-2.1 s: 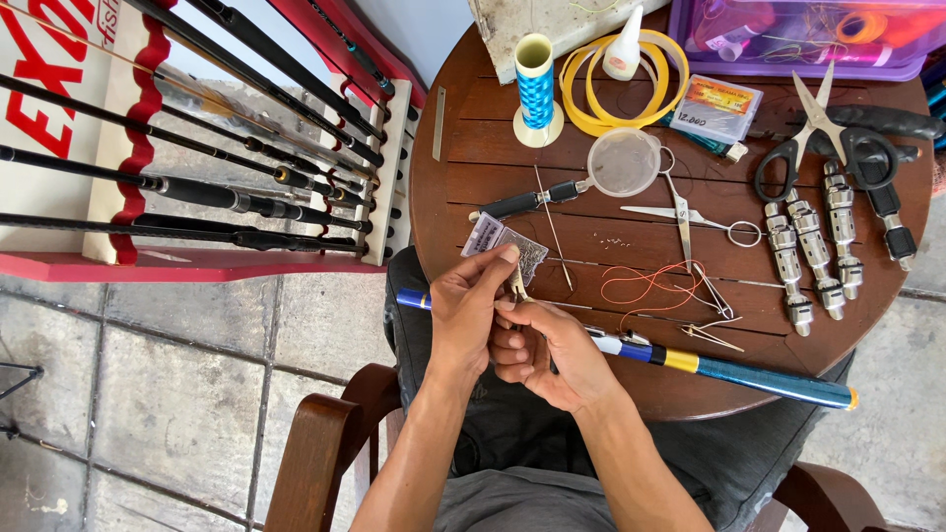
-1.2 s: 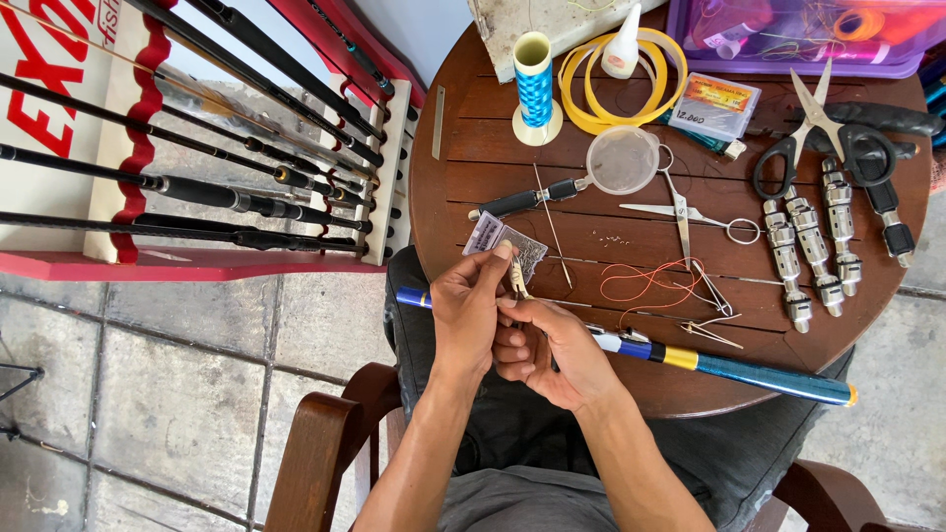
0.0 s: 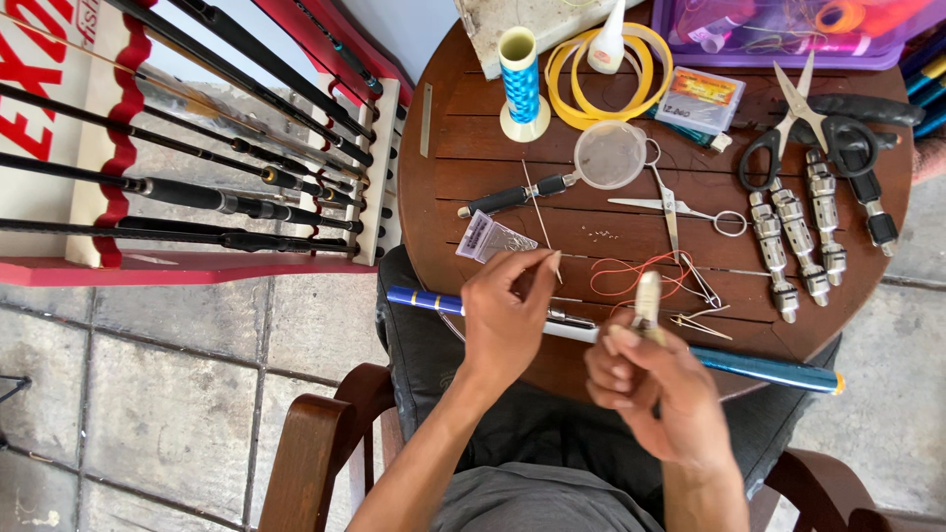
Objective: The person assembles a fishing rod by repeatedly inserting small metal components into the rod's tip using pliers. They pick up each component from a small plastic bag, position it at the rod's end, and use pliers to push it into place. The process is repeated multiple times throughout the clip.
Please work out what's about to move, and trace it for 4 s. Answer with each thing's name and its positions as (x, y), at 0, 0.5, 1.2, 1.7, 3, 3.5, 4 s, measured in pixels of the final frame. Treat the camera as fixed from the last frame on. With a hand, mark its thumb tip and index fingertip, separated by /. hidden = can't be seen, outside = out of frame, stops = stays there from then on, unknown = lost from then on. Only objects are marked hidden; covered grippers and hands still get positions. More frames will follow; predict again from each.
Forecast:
small cutting pliers with yellowish handles: (646, 313) (728, 343) (724, 341) (722, 339) (704, 335) (701, 336) (690, 337)
left hand: (553, 260)/(557, 254) (585, 243)/(596, 228) (569, 251)/(589, 228) (573, 245)/(598, 223) (510, 270)/(509, 238) stops
right hand: (614, 339)/(620, 347) (692, 362)/(690, 371) (690, 359)/(688, 363) (686, 355)/(685, 364) (672, 354)/(676, 361) (669, 354)/(673, 358) (659, 353)/(661, 362)

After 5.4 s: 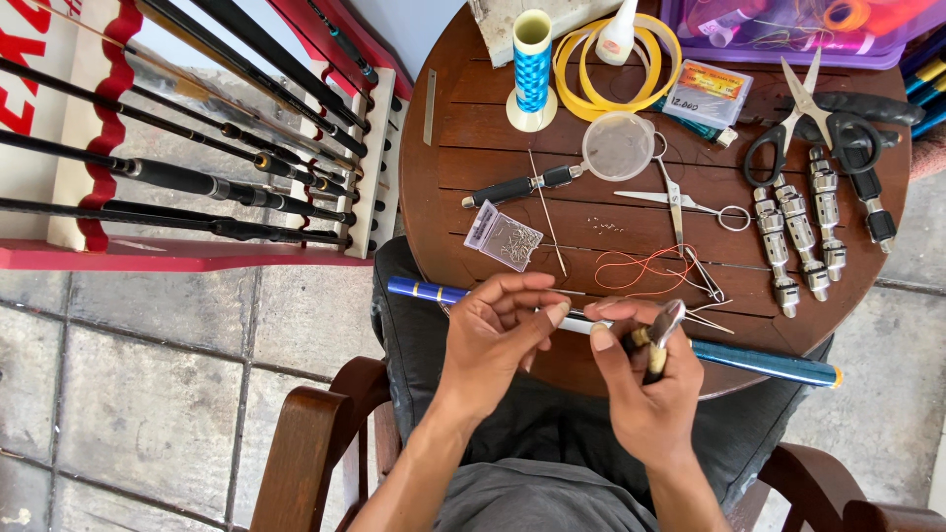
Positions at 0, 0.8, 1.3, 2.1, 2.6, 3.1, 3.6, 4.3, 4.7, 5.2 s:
small cutting pliers with yellowish handles: (659, 337) (620, 392) (624, 385) (643, 401) (639, 402) (648, 377) (578, 372) (567, 366) stops
tiny metal fishing hook: (571, 304) (571, 339) (566, 343) (576, 360) (572, 362) (563, 350) (552, 341) (548, 329) stops
left hand: (561, 312)/(553, 284) (567, 346)/(559, 325) (559, 347)/(558, 329) (568, 359)/(564, 337) (566, 362)/(564, 338) (553, 359)/(546, 335) (540, 351)/(531, 329) (537, 340)/(523, 315) stops
right hand: (599, 328)/(605, 316) (583, 360)/(583, 346) (578, 352)/(583, 345) (585, 371)/(607, 367) (582, 369)/(603, 374) (575, 360)/(602, 354) (550, 371)/(534, 347) (544, 363)/(541, 375) stops

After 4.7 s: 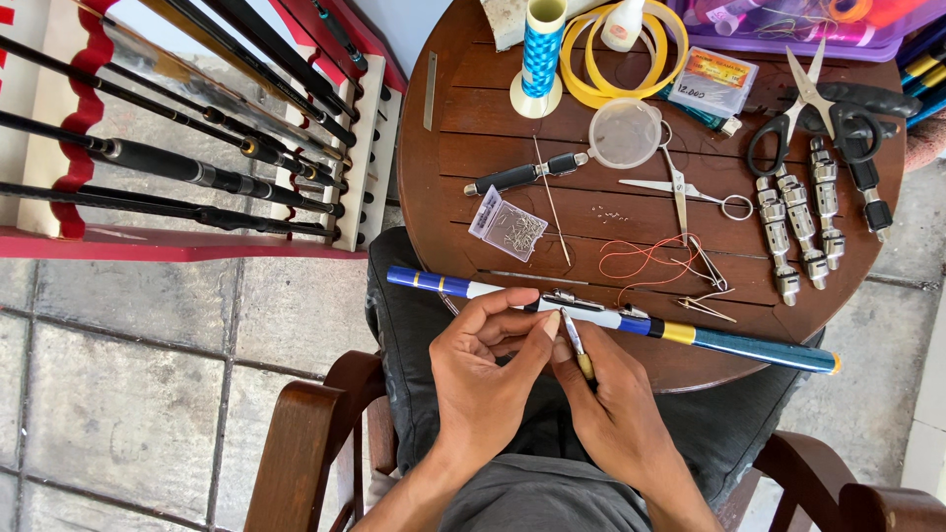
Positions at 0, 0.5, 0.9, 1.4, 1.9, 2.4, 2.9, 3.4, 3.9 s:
small cutting pliers with yellowish handles: (579, 350) (579, 351) (581, 350) (588, 352) (591, 353) (556, 309) (528, 270) (533, 262) (526, 262)
tiny metal fishing hook: (562, 312) (561, 311) (564, 312) (567, 315) (568, 316) (542, 271) (519, 237) (523, 230) (516, 230)
left hand: (553, 321)/(538, 297) (553, 320)/(538, 296) (555, 321)/(540, 295) (558, 325)/(547, 300) (557, 327)/(551, 304) (543, 271)/(542, 269) (523, 229)/(521, 239) (530, 224)/(526, 227) (520, 226)/(519, 228)
right hand: (555, 347)/(549, 356) (556, 349)/(553, 360) (558, 345)/(568, 370) (569, 349)/(561, 346) (572, 348)/(571, 357) (516, 316)/(530, 350) (494, 277)/(523, 299) (493, 280)/(522, 285) (492, 281)/(506, 283)

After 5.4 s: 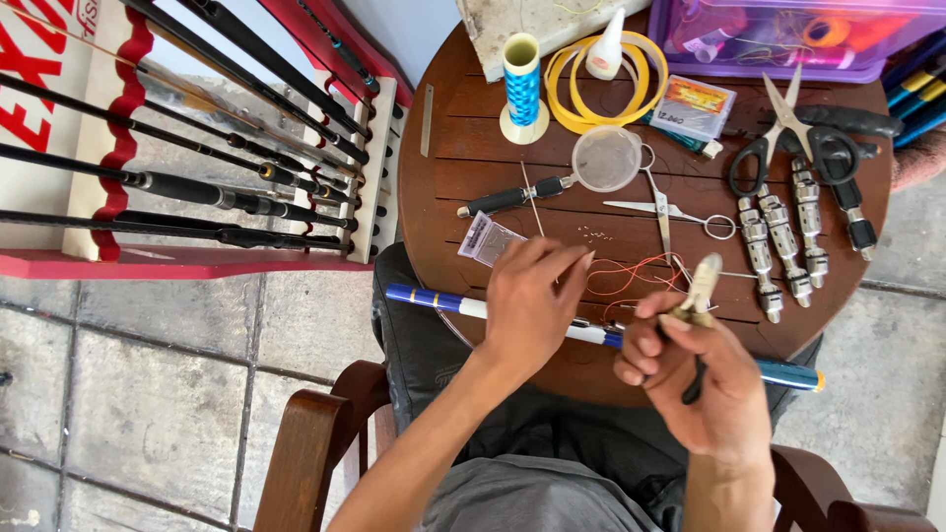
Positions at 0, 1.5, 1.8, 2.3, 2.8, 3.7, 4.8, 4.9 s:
small cutting pliers with yellowish handles: (698, 303) (732, 331) (716, 327) (707, 321) (697, 325) (620, 292) (582, 255) (593, 258)
tiny metal fishing hook: hidden hidden hidden hidden hidden (509, 253) (515, 262) (524, 268)
left hand: (585, 259)/(587, 248) (565, 257)/(573, 234) (488, 269)/(481, 253) (506, 262)/(501, 248) (504, 257)/(501, 245) (506, 262)/(499, 249) (505, 264)/(506, 245) (515, 275)/(510, 252)
right hand: (668, 323)/(644, 317) (703, 346)/(682, 341) (686, 341)/(670, 338) (678, 336)/(657, 334) (670, 337)/(652, 336) (577, 299)/(566, 291) (535, 269)/(542, 254) (538, 272)/(548, 254)

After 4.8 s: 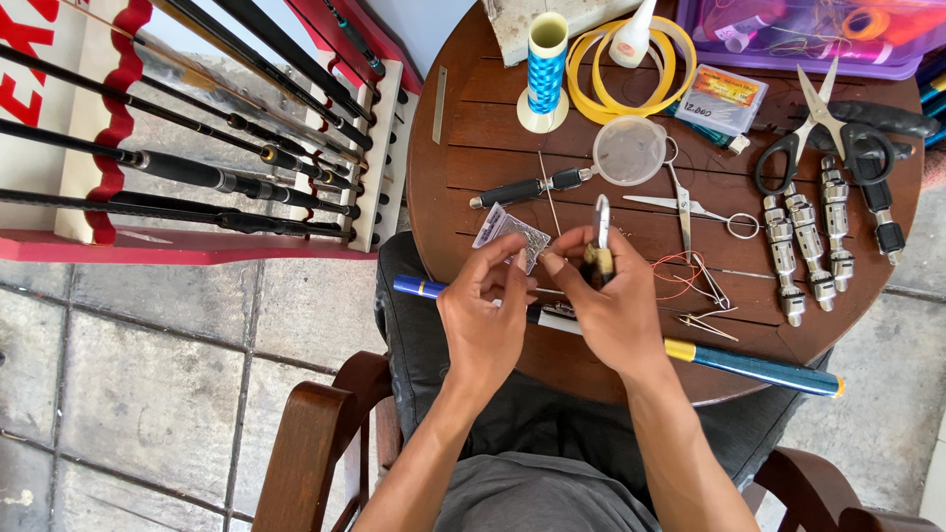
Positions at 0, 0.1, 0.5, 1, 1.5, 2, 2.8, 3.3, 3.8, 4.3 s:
small cutting pliers with yellowish handles: (600, 248) (613, 252) (631, 282) (633, 328) (588, 360) (591, 362) (589, 362) (593, 364) (592, 360) (604, 337)
tiny metal fishing hook: (531, 254) (540, 261) (560, 288) (559, 315) (569, 326) (570, 325) (569, 326) (571, 326) (569, 324) (542, 313)
left hand: (520, 256)/(521, 236) (531, 268)/(526, 244) (551, 300)/(539, 267) (550, 324)/(528, 300) (562, 337)/(540, 320) (557, 336)/(536, 317) (561, 336)/(537, 317) (562, 337)/(538, 318) (561, 337)/(537, 318) (538, 324)/(513, 308)
right hand: (550, 262)/(558, 246) (555, 265)/(565, 246) (563, 290)/(578, 276) (592, 333)/(573, 319) (563, 363)/(547, 356) (559, 361)/(540, 345) (562, 361)/(552, 363) (564, 352)/(555, 362) (558, 344)/(565, 378) (576, 333)/(559, 324)

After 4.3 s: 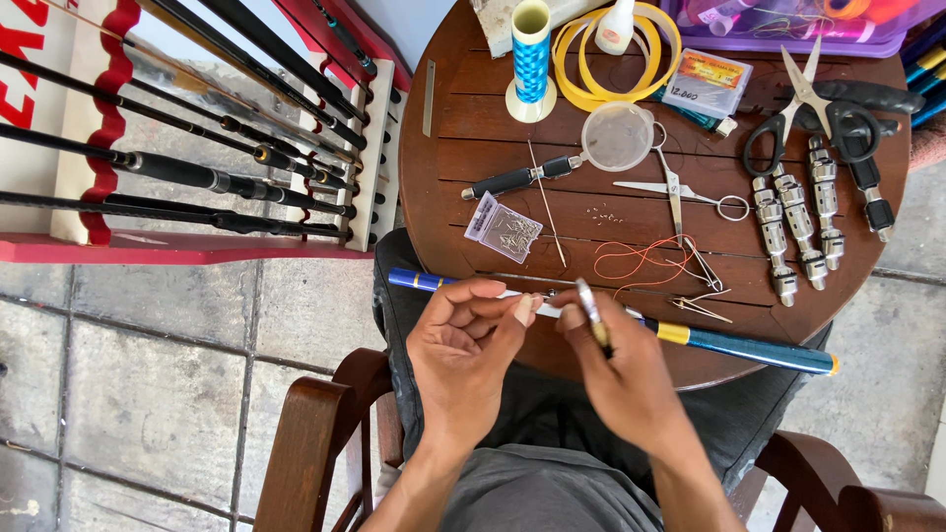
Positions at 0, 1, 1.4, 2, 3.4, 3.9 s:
small cutting pliers with yellowish handles: (594, 316) (689, 229) (774, 247) (780, 259) (716, 173) (716, 173)
tiny metal fishing hook: (532, 296) (513, 267) hidden hidden hidden hidden
left hand: (529, 307)/(504, 292) (512, 271)/(501, 261) (612, 230)/(622, 214) (616, 243)/(639, 201) (562, 282)/(531, 245) (546, 256)/(526, 240)
right hand: (567, 315)/(550, 307) (659, 235)/(659, 278) (743, 241)/(711, 251) (748, 250)/(717, 259) (655, 207)/(676, 186) (660, 239)/(677, 221)

